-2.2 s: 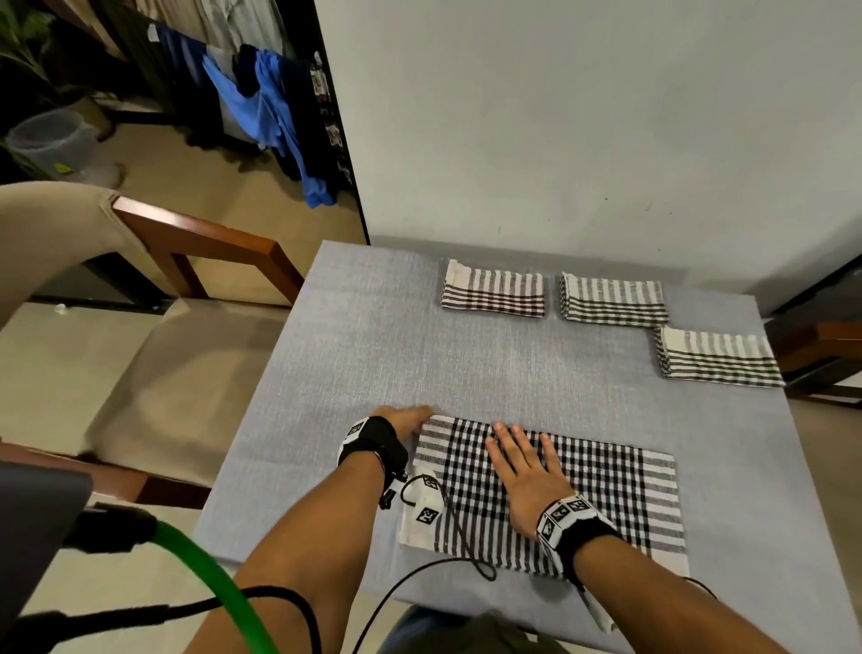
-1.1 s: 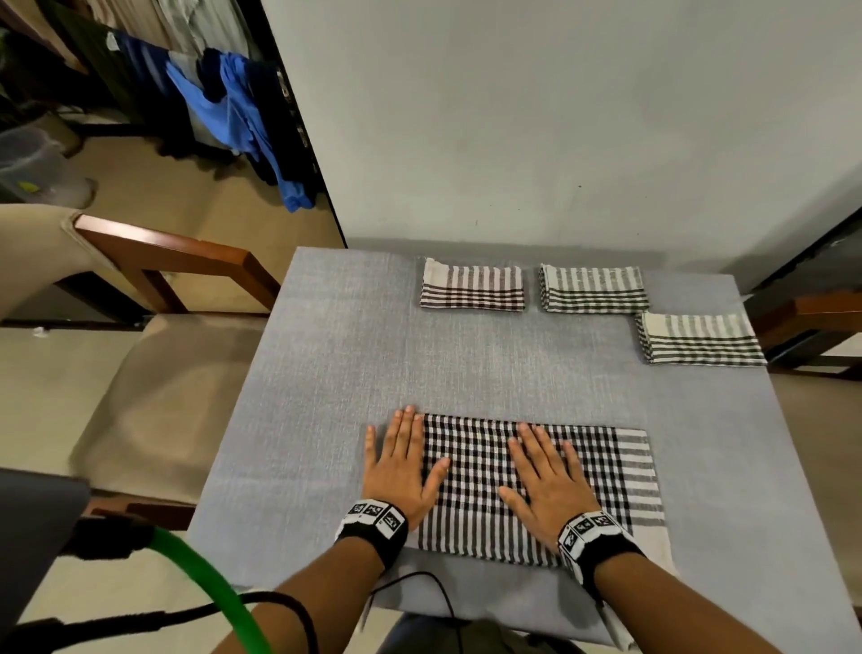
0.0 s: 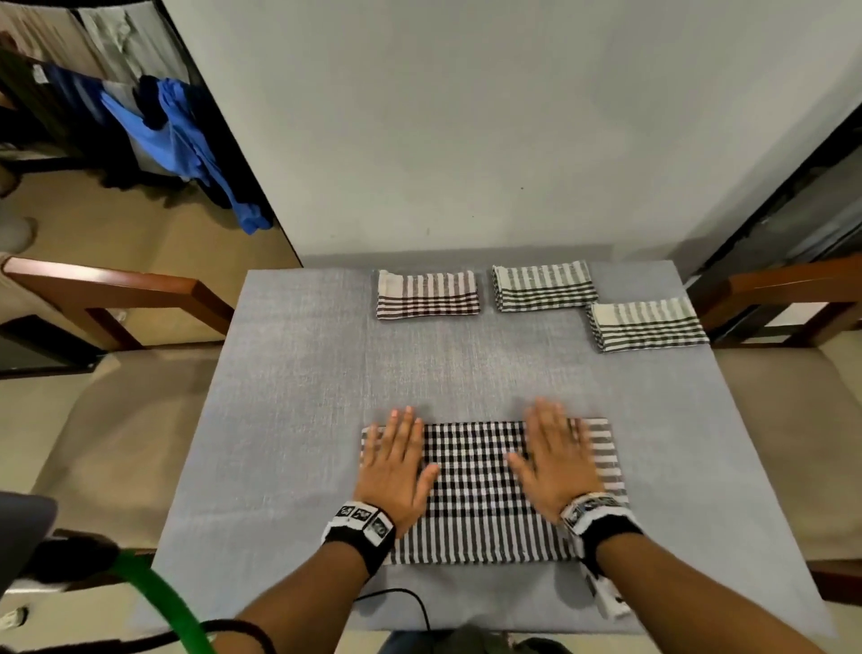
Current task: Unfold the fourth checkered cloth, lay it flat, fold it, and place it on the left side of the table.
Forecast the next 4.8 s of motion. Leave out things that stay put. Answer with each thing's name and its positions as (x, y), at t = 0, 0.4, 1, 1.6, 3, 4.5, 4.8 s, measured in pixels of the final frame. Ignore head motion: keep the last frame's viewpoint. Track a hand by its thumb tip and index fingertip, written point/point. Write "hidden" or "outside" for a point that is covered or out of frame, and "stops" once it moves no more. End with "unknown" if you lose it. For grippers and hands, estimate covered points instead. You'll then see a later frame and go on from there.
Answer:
black and white checkered cloth: (492, 490) (492, 490) (492, 490) (492, 490) (439, 481) (428, 488) (428, 486)
left hand: (434, 465)/(418, 425) (411, 467)/(392, 429) (433, 538)/(413, 494) (540, 611)/(512, 533) (387, 461)/(386, 460) (369, 450)/(362, 465) (363, 448)/(357, 445)
right hand: (511, 451)/(531, 408) (542, 448)/(561, 411) (538, 536)/(552, 484) (599, 528)/(641, 523) (396, 546)/(390, 530) (379, 569)/(381, 556) (379, 566)/(383, 557)

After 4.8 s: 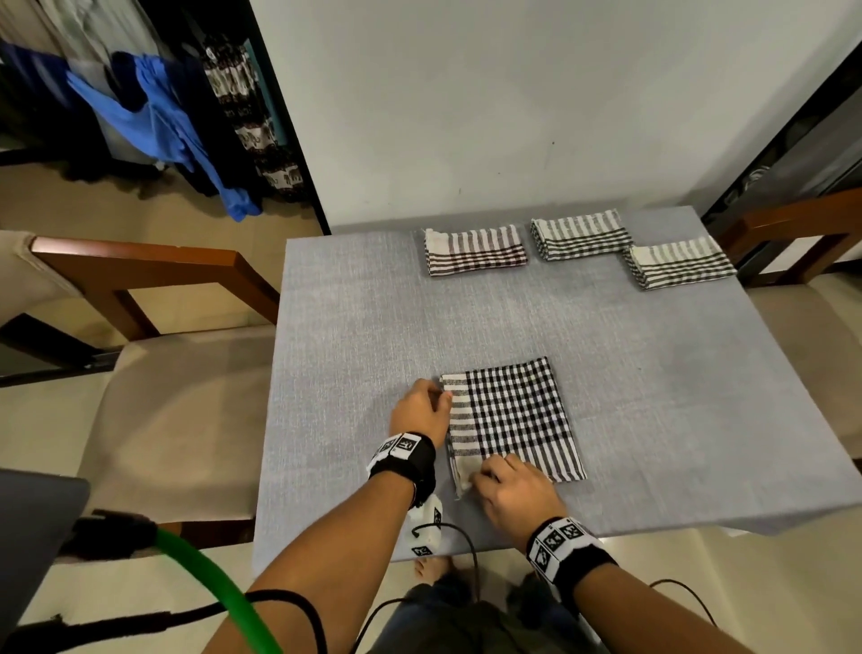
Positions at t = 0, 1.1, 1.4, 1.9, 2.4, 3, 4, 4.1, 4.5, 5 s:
black and white checkered cloth: (510, 421) (497, 432) (497, 432) (497, 432) (497, 432) (497, 432) (497, 432) (497, 432) (504, 458) (507, 447)
left hand: (448, 391)/(438, 391) (499, 423)/(478, 383) (499, 417)/(465, 380) (498, 461)/(478, 423) (503, 425)/(491, 381) (503, 425)/(484, 387) (481, 572)/(486, 509) (466, 558)/(483, 516) (466, 566)/(475, 536) (484, 548)/(481, 508)
right hand: (484, 493)/(481, 487) (500, 401)/(509, 360) (525, 391)/(538, 354) (513, 452)/(525, 414) (503, 419)/(509, 376) (517, 420)/(529, 380) (552, 577)/(537, 512) (562, 559)/(537, 513) (577, 545)/(551, 529) (565, 504)/(559, 494)

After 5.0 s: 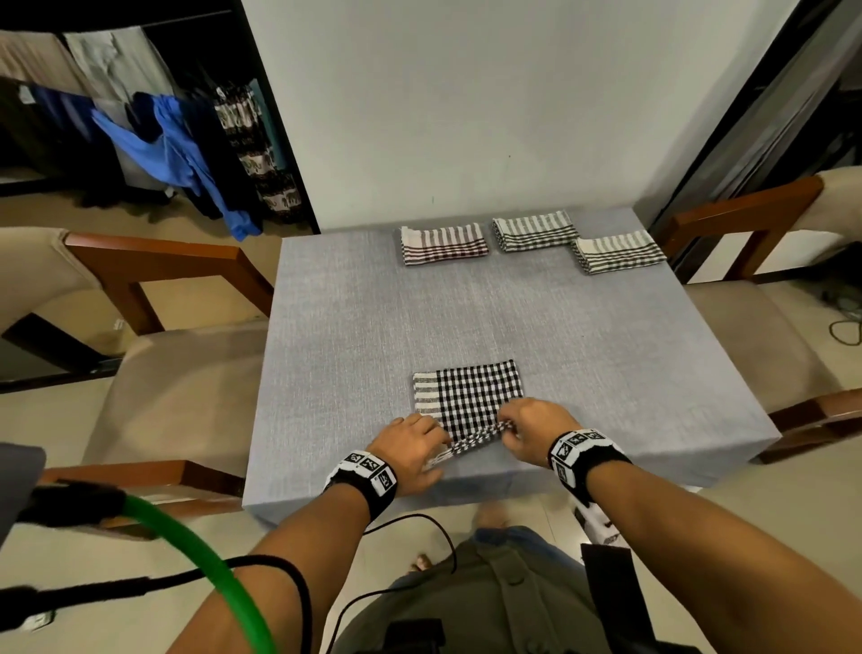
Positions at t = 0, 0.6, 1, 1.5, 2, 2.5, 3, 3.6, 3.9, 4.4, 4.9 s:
black and white checkered cloth: (470, 406) (469, 398) (471, 392) (467, 387) (466, 384) (466, 373) stops
left hand: (440, 469)/(441, 442) (436, 396)/(424, 399) (431, 377)/(415, 381) (430, 367)/(412, 375) (427, 364)/(410, 374) (453, 379)/(440, 357) (473, 398)/(445, 364) (478, 399)/(451, 367) (474, 390)/(441, 363) (478, 392)/(443, 357) (419, 359)/(392, 344)
right hand: (508, 431)/(505, 427) (513, 405)/(512, 396) (503, 367)/(517, 374) (504, 356)/(514, 358) (505, 353)/(517, 358) (485, 362)/(494, 340) (471, 386)/(482, 355) (463, 386)/(466, 352) (469, 383)/(473, 351) (468, 381)/(473, 349) (489, 362)/(513, 345)

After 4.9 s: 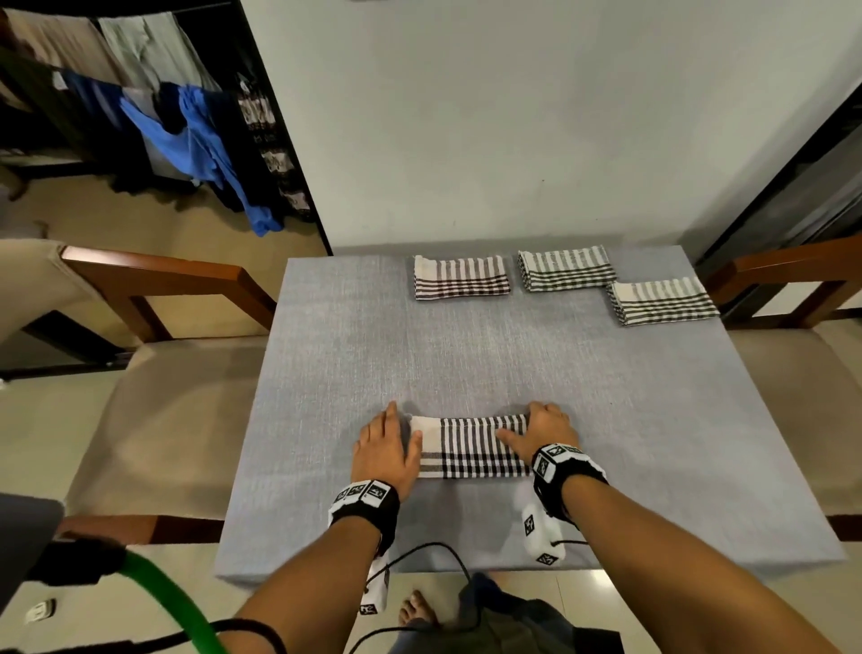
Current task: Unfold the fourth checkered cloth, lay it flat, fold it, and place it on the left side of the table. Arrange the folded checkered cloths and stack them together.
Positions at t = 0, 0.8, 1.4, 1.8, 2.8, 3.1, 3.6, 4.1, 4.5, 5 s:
black and white checkered cloth: (469, 446) (470, 420) (386, 390) (312, 388) (280, 387) stops
left hand: (417, 430)/(391, 403) (472, 433)/(446, 392) (354, 424)/(347, 431) (277, 426)/(276, 437) (241, 414)/(240, 430) (269, 399)/(233, 393) (293, 406)/(251, 402) (410, 296)/(398, 294) (430, 284)/(410, 290) (450, 298)/(415, 257)
right hand: (499, 432)/(529, 410) (484, 404)/(472, 379) (384, 341)/(391, 331) (311, 342)/(309, 332) (276, 345)/(274, 333) (261, 344)/(260, 322) (264, 371)/(263, 338) (488, 286)/(500, 282) (481, 277)/(501, 288) (478, 273)/(483, 266)

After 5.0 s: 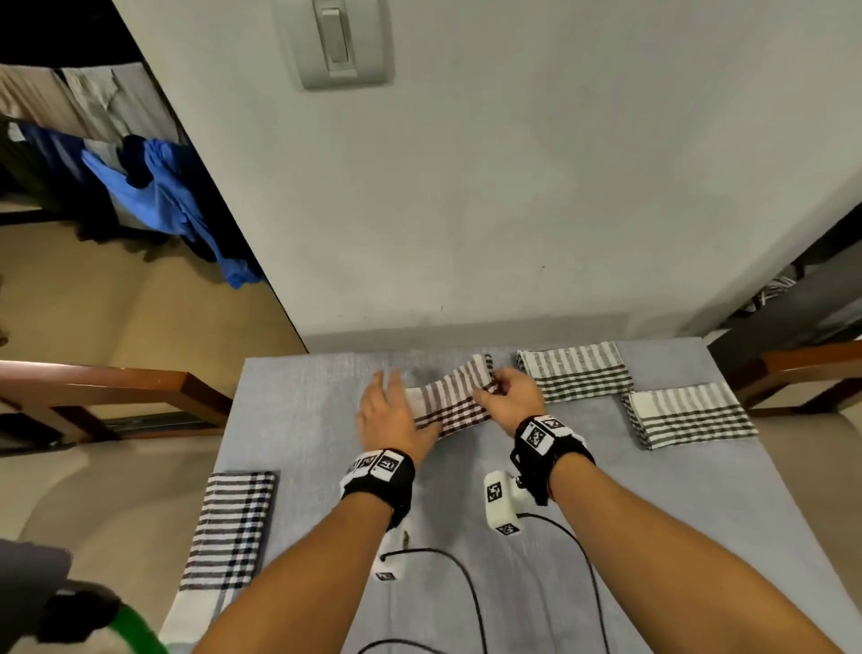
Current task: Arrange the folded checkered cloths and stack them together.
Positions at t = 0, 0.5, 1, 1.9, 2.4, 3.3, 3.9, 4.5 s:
maroon and white checkered cloth: (451, 396) (491, 513) (506, 606) outside outside outside hidden hidden
left hand: (438, 426)/(395, 372) (493, 478)/(480, 466) (447, 551)/(435, 550) outside outside (514, 485)/(498, 500) (535, 383)/(528, 414) (541, 387)/(522, 396)
right hand: (472, 393)/(478, 382) (494, 502)/(511, 452) (565, 653)/(558, 617) outside outside (666, 508)/(662, 496) (629, 393)/(644, 391) (599, 373)/(610, 376)

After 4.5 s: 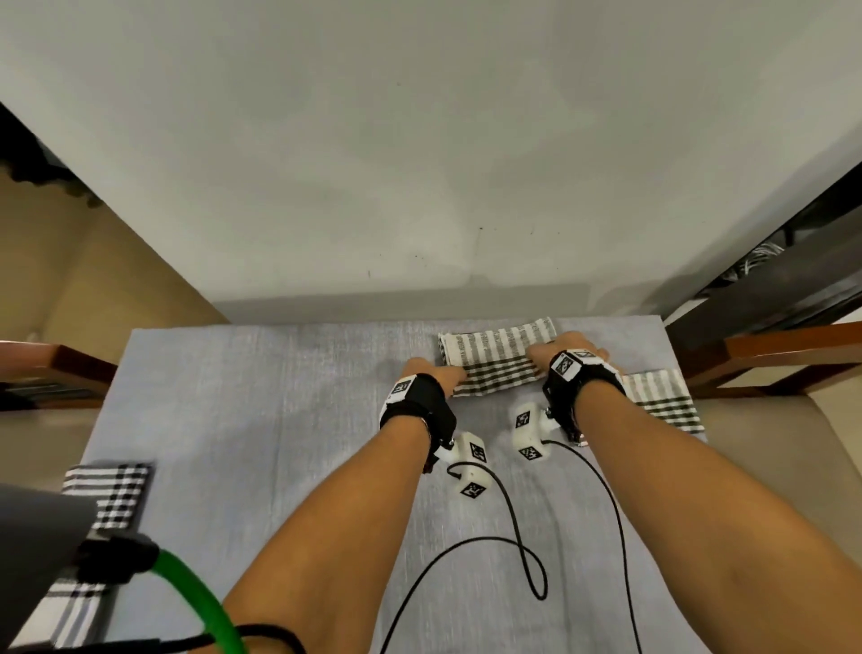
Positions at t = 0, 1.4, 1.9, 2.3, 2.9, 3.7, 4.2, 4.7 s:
green and white checkered cloth: (497, 357) (407, 371) (403, 343) stops
green and white checkered cloth: (655, 405) (655, 405) (655, 405) (655, 405) (655, 405) (655, 405) (651, 423) (748, 535)
left hand: (463, 373)/(445, 381) (361, 371)/(357, 375) (359, 344)/(349, 346) (358, 346)/(346, 347) (423, 394)/(417, 410) (613, 418)/(583, 435) (617, 433)/(610, 436) (683, 497)/(698, 491)
right hand: (533, 359)/(547, 361) (449, 365)/(454, 355) (445, 338)/(452, 336) (446, 339)/(455, 335) (548, 393)/(553, 389) (698, 423)/(705, 431) (692, 445)/(704, 439) (768, 591)/(794, 590)

